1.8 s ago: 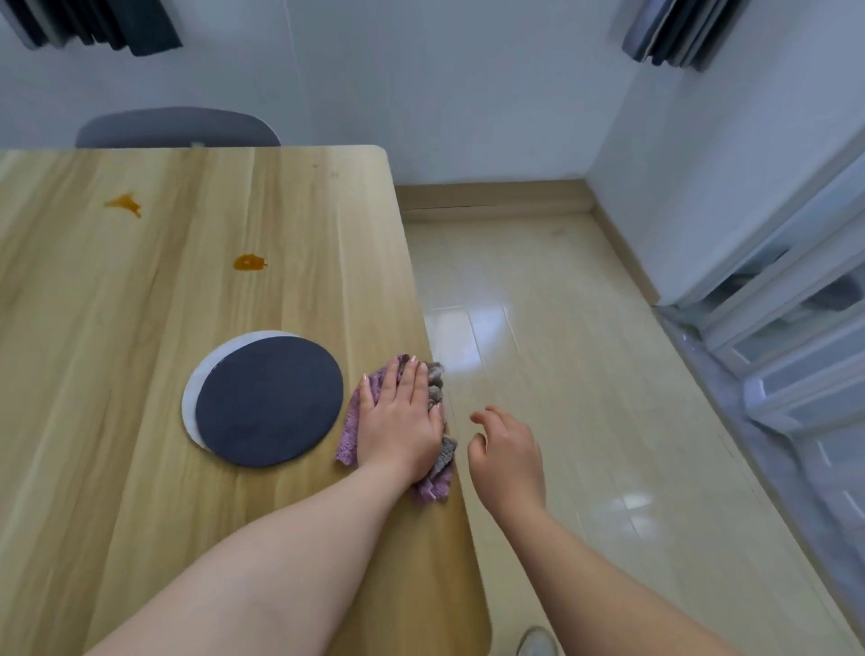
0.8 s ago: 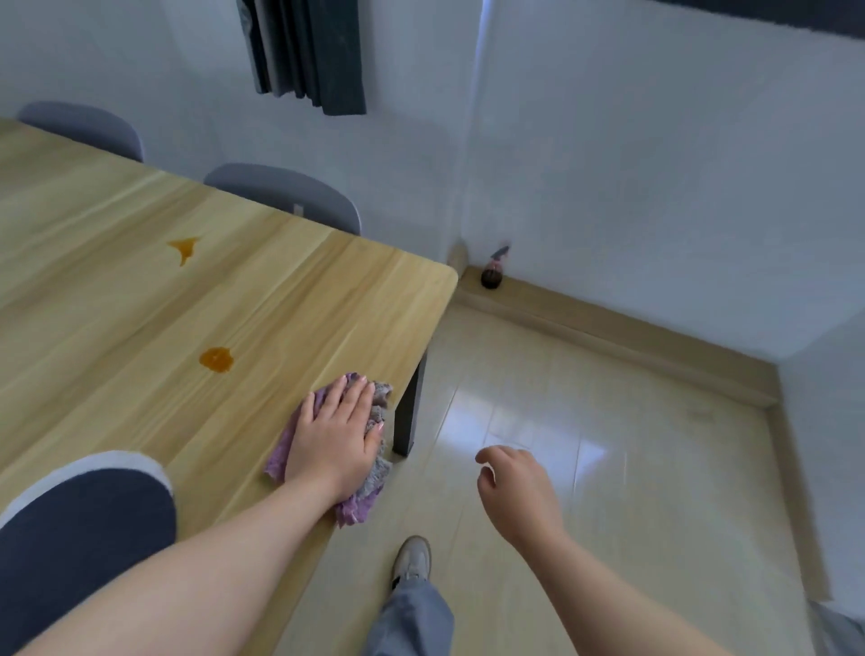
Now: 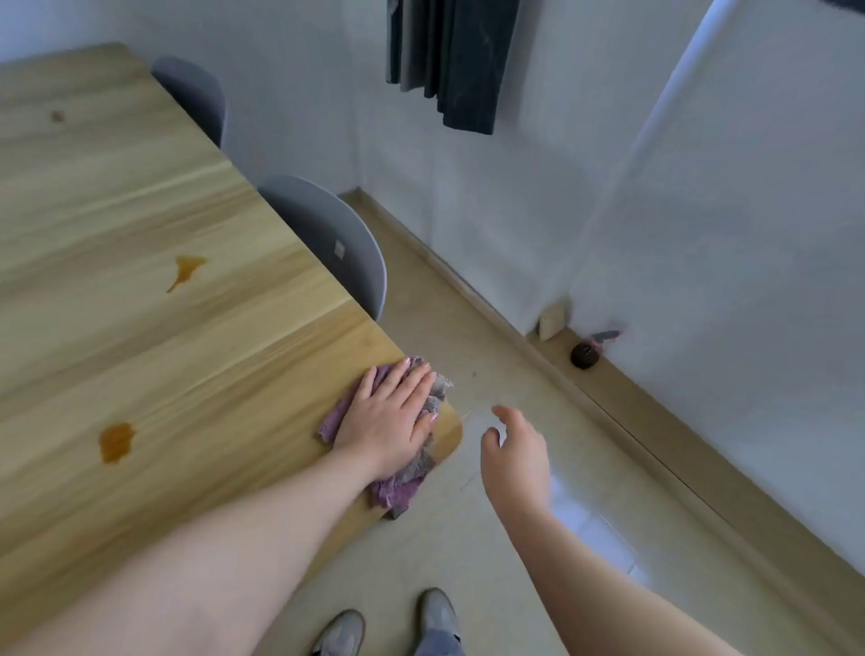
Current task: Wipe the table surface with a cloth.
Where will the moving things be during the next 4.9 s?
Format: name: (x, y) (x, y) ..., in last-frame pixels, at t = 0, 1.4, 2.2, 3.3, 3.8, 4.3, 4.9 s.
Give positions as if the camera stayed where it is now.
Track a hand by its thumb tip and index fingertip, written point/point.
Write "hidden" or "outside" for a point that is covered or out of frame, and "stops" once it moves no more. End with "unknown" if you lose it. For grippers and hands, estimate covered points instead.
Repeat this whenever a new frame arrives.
purple and grey cloth: (388, 433) (244, 453) (214, 427) (173, 398) (172, 391) (248, 359) (303, 314)
left hand: (433, 410)/(434, 360) (66, 458)/(65, 463) (45, 475)/(60, 461) (17, 465)/(59, 459) (18, 482)/(51, 455) (24, 474)/(56, 449) (26, 477)/(56, 447)
right hand: (497, 427)/(492, 401) (153, 465)/(200, 421) (134, 416)/(184, 370) (85, 412)/(127, 389) (90, 399)/(116, 381) (196, 338)/(214, 307) (253, 301)/(279, 278)

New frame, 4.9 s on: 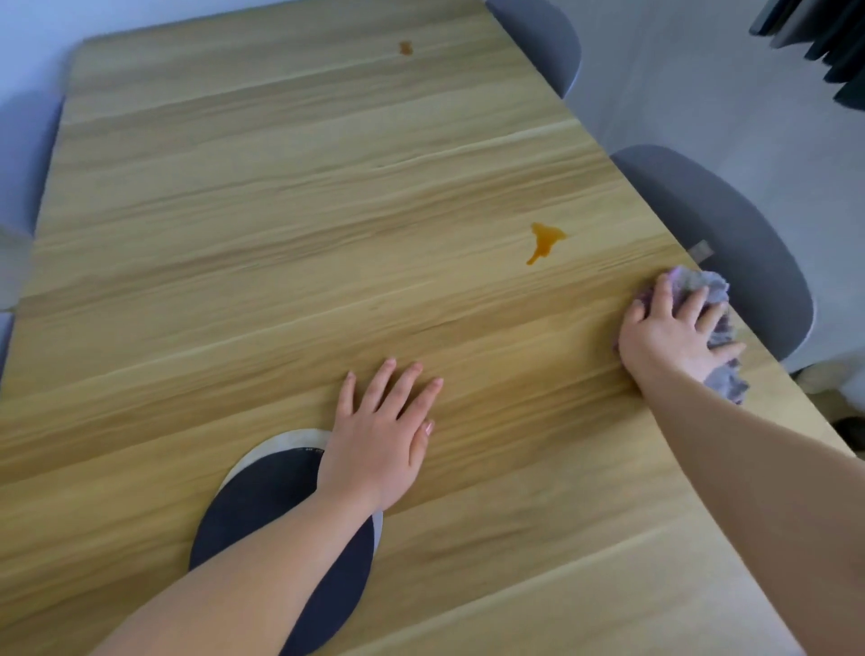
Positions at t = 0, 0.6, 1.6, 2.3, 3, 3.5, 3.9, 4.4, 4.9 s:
purple and grey cloth: (693, 331) (709, 366) (688, 431) (675, 429) (623, 315) (567, 323) (534, 292) (541, 264) (539, 261)
left hand: (421, 423)/(426, 395) (422, 420)/(426, 395) (432, 414)/(413, 392) (733, 387)/(658, 354) (670, 275)/(580, 267) (597, 281)/(553, 309) (540, 244)/(493, 280) (532, 214)/(479, 241) (535, 229)/(493, 224)
right hand: (637, 300)/(657, 277) (660, 325)/(689, 301) (613, 408)/(614, 365) (852, 341)/(797, 326) (687, 191)/(644, 194) (566, 169)/(529, 162) (566, 162)/(526, 168) (568, 155)/(526, 166) (569, 149)/(526, 161)

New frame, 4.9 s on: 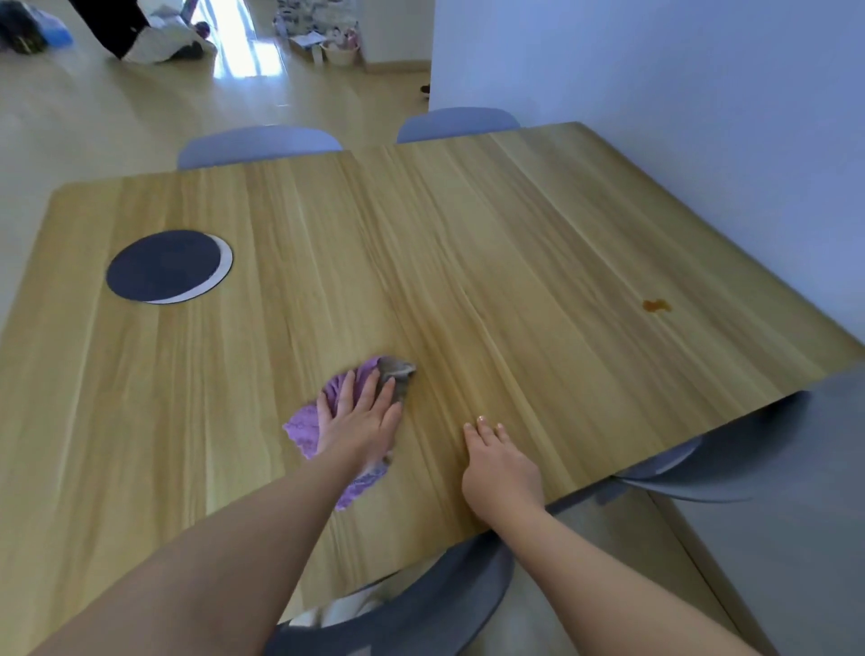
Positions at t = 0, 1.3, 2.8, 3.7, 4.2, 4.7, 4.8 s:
purple and grey cloth: (349, 421) (378, 436) (540, 378) (696, 377) (720, 351) (712, 324) (705, 316)
left hand: (387, 418)/(393, 378) (289, 425)/(284, 408) (499, 385)/(484, 347) (611, 344)/(588, 313) (637, 316)/(604, 287) stops
right hand: (483, 449)/(468, 406) (345, 441)/(351, 433) (502, 380)/(487, 371) (672, 354)/(679, 333) (704, 331)/(694, 315) (695, 308)/(685, 292) (688, 297)/(686, 279)

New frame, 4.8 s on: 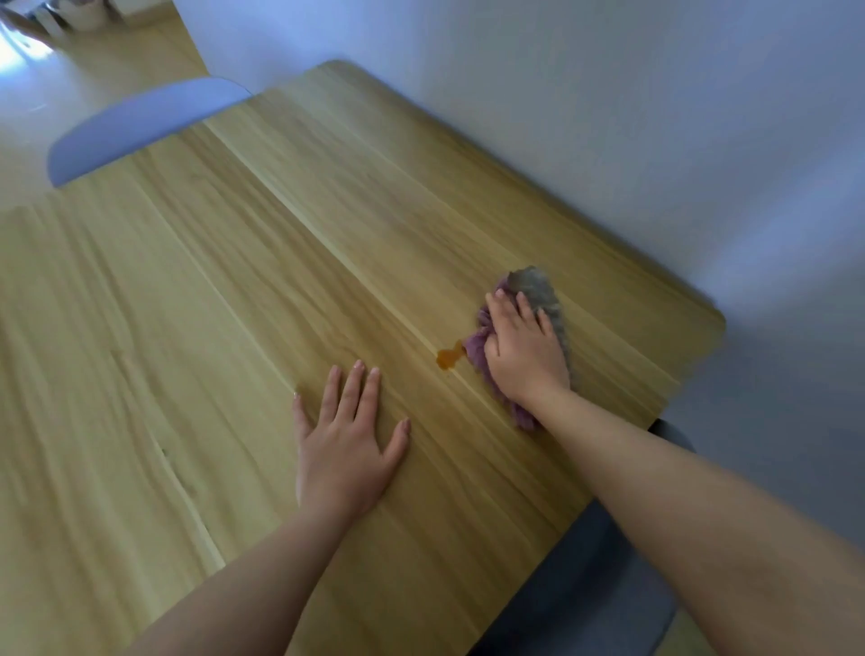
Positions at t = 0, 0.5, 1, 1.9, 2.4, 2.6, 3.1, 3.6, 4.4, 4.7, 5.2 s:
purple and grey cloth: (520, 342) (508, 355) (464, 385) (587, 345) (548, 346) (627, 341) (535, 298) (480, 219) (387, 347) (411, 366) (204, 604)
left hand: (407, 418)/(374, 362) (407, 418)/(374, 360) (388, 411)/(372, 362) (384, 410)/(370, 363) (379, 409)/(366, 361) (381, 409)/(366, 360) (366, 379)/(343, 330) (296, 323)/(261, 294) (283, 354)/(266, 310) (200, 495)/(205, 435) outside/(46, 626)
right hand: (491, 326)/(489, 289) (481, 339)/(490, 297) (429, 387)/(425, 342) (556, 332)/(577, 298) (522, 334)/(526, 297) (594, 321)/(627, 300) (504, 285)/(527, 259) (450, 205)/(465, 185) (348, 369)/(351, 341) (360, 370)/(376, 328) outside/(174, 612)

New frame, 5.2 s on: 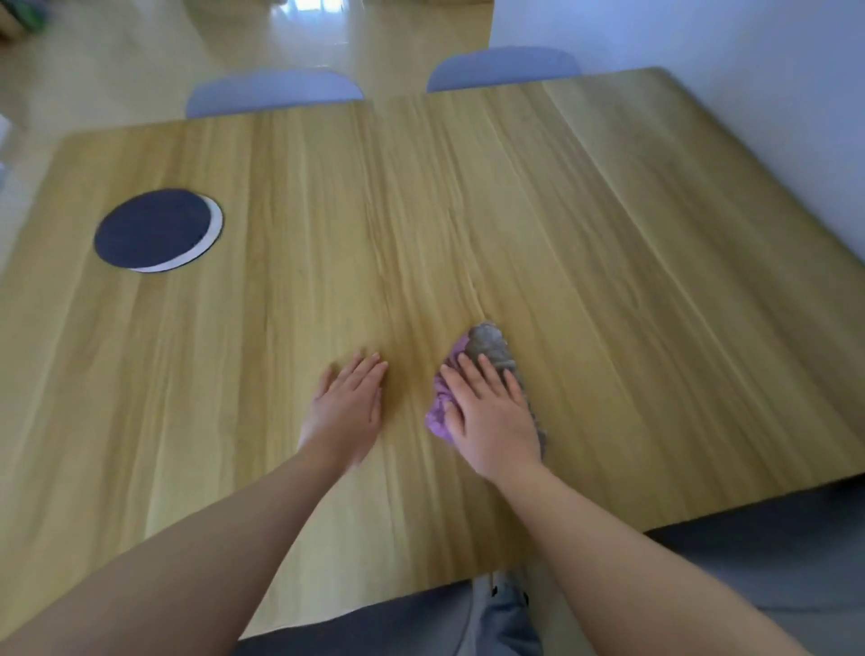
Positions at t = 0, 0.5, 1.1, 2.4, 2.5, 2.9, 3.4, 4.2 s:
purple and grey cloth: (484, 392) (481, 414) (370, 465) outside outside outside outside (49, 631)
left hand: (379, 380)/(384, 351) (298, 462)/(314, 417) (204, 452)/(243, 418) outside outside outside outside outside
right hand: (447, 407)/(446, 391) (434, 417)/(447, 375) (290, 462)/(312, 418) outside outside outside outside outside

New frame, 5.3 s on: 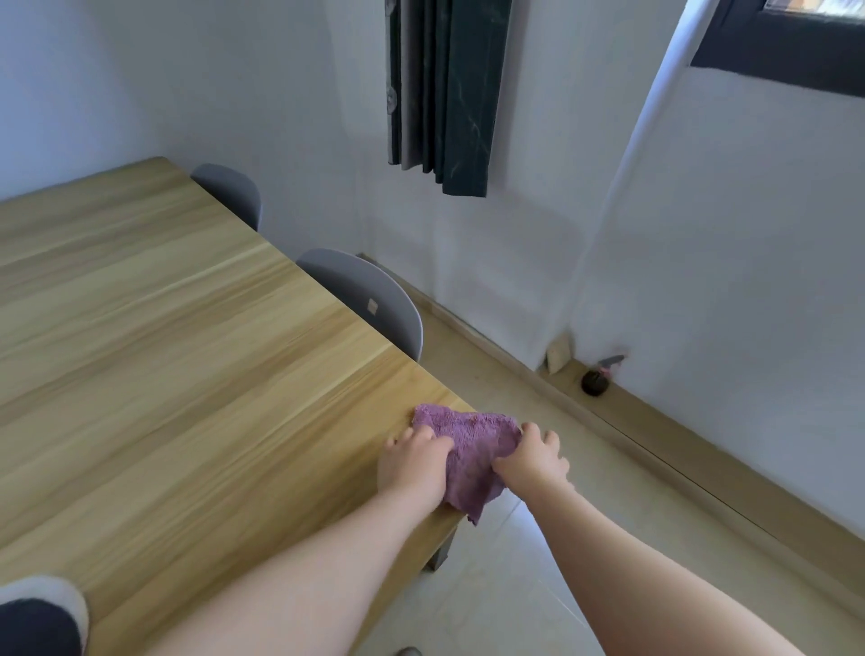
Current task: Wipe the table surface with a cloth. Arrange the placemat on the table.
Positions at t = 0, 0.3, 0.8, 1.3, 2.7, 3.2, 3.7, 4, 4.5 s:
plain dark round placemat: (34, 632) (34, 632) (34, 632) outside outside outside outside outside outside
floral placemat with white rim: (54, 590) (54, 590) (54, 590) (2, 599) outside outside outside outside outside
left hand: (426, 447)/(449, 430) (416, 477)/(423, 461) outside/(216, 647) outside outside outside outside outside outside
right hand: (502, 457)/(521, 431) (478, 475)/(470, 479) (304, 647)/(294, 653) outside outside outside outside outside outside

